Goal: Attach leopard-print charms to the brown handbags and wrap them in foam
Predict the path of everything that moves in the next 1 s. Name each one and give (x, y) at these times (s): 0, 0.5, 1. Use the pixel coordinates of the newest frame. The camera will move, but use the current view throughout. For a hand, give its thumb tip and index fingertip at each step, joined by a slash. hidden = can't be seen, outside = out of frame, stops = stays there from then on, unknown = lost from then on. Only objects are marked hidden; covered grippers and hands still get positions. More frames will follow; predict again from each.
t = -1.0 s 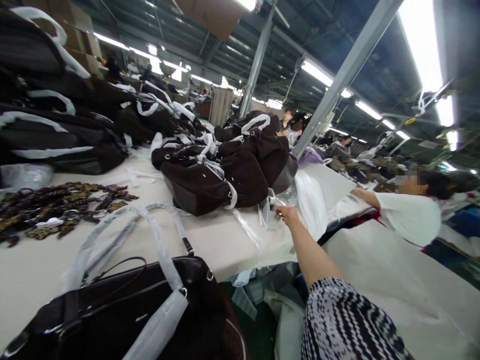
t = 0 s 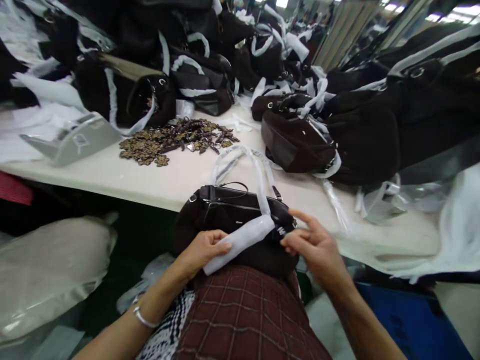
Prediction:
right hand: (292, 233)/(294, 216) (238, 238)/(247, 243) (238, 247)/(247, 250)

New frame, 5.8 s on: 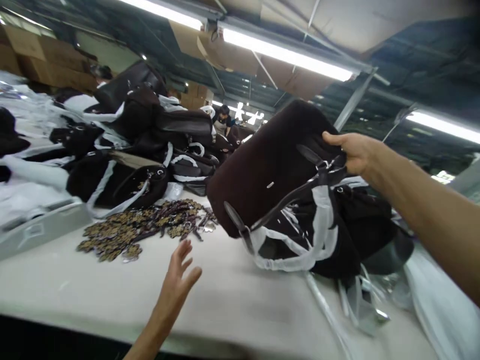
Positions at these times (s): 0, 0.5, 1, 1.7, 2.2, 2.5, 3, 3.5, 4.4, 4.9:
dark brown handbag with wrapped handles: hidden (259, 355) (253, 342) (256, 322) (247, 320) (240, 323) stops
leopard-print charm with braided cord: hidden hidden hidden hidden hidden hidden hidden (208, 221) (264, 319) (286, 342)
left hand: (199, 266)/(188, 244) outside outside outside/(258, 330) (201, 234)/(203, 233) (202, 230)/(199, 228) (203, 229)/(200, 227) (213, 223)/(209, 225) (263, 299)/(252, 300) (277, 341)/(271, 342)

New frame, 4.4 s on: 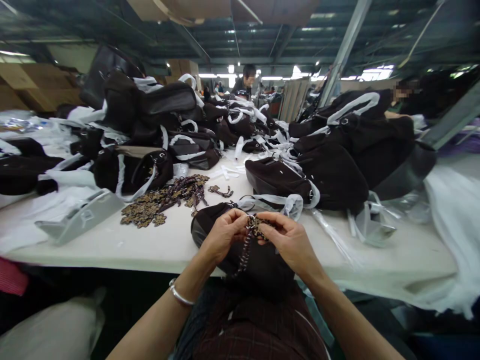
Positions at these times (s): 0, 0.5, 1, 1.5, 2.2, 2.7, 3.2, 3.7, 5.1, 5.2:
dark brown handbag with wrapped handles: (241, 250) (241, 250) (241, 250) (241, 250) (241, 250) (241, 250) (241, 250) (241, 242) (238, 242) (237, 241)
leopard-print charm with braided cord: (253, 230) (275, 243) (274, 251) (270, 254) (268, 262) (286, 287) (301, 273) (301, 267) (286, 247) (283, 247)
left hand: (250, 216)/(245, 222) (265, 241)/(263, 246) (259, 239)/(259, 243) (257, 237)/(259, 244) (263, 242)/(268, 244) (282, 257)/(285, 260) (271, 236)/(276, 236) (279, 232)/(281, 234) (285, 233)/(284, 235) (283, 234)/(280, 236)
right hand: (261, 224)/(258, 213) (281, 240)/(279, 228) (278, 248)/(276, 240) (274, 245)/(271, 247) (272, 245)/(274, 254) (283, 264)/(273, 266) (295, 249)/(294, 257) (298, 241)/(296, 250) (294, 232)/(294, 242) (291, 235)/(292, 243)

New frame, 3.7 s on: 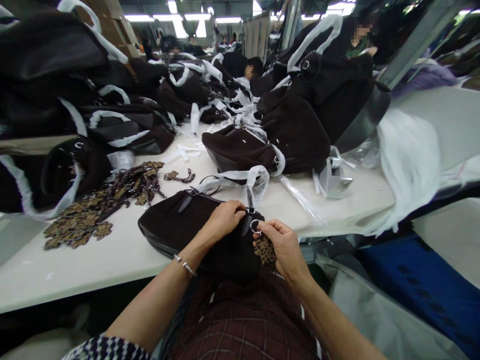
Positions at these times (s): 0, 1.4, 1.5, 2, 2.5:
leopard-print charm with braided cord: (264, 248) (250, 228) (246, 230) (237, 248) (237, 255)
left hand: (243, 212)/(247, 212) (249, 212)/(249, 214) (247, 213)/(245, 216) (242, 236)/(241, 233) (242, 242)/(239, 239)
right hand: (259, 222)/(260, 229) (256, 210)/(259, 219) (252, 216)/(256, 222) (244, 245)/(249, 242) (244, 251)/(251, 252)

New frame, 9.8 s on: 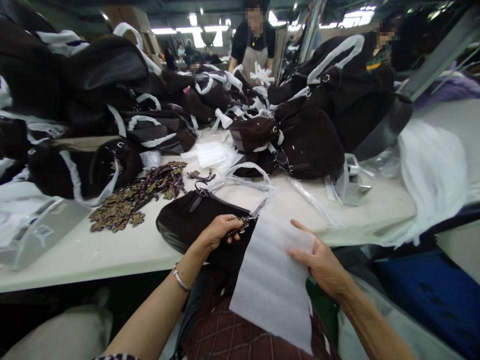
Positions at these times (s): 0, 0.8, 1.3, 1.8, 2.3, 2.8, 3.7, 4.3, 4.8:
leopard-print charm with braided cord: (236, 228) (237, 225) (234, 234) (237, 234) (239, 238) (234, 243) (222, 253) hidden hidden
white foam wrapping sheet: (276, 278) (226, 263) (227, 245) (240, 252) (243, 255) (245, 251) (228, 253) (225, 252) (230, 257)
left hand: (245, 222)/(240, 226) (243, 231)/(239, 219) (201, 249)/(201, 234) (236, 229)/(235, 224) (233, 243)/(241, 228) (236, 246)/(243, 236) (205, 247)/(209, 248) (206, 254)/(214, 249) (225, 224)/(228, 219)
right hand: (289, 249)/(289, 225) (248, 226)/(243, 224) (244, 225)/(244, 223) (244, 227)/(245, 225) (243, 227)/(244, 227) (244, 225)/(246, 229) (240, 225)/(243, 224) (238, 226)/(240, 226) (239, 230)/(240, 227)

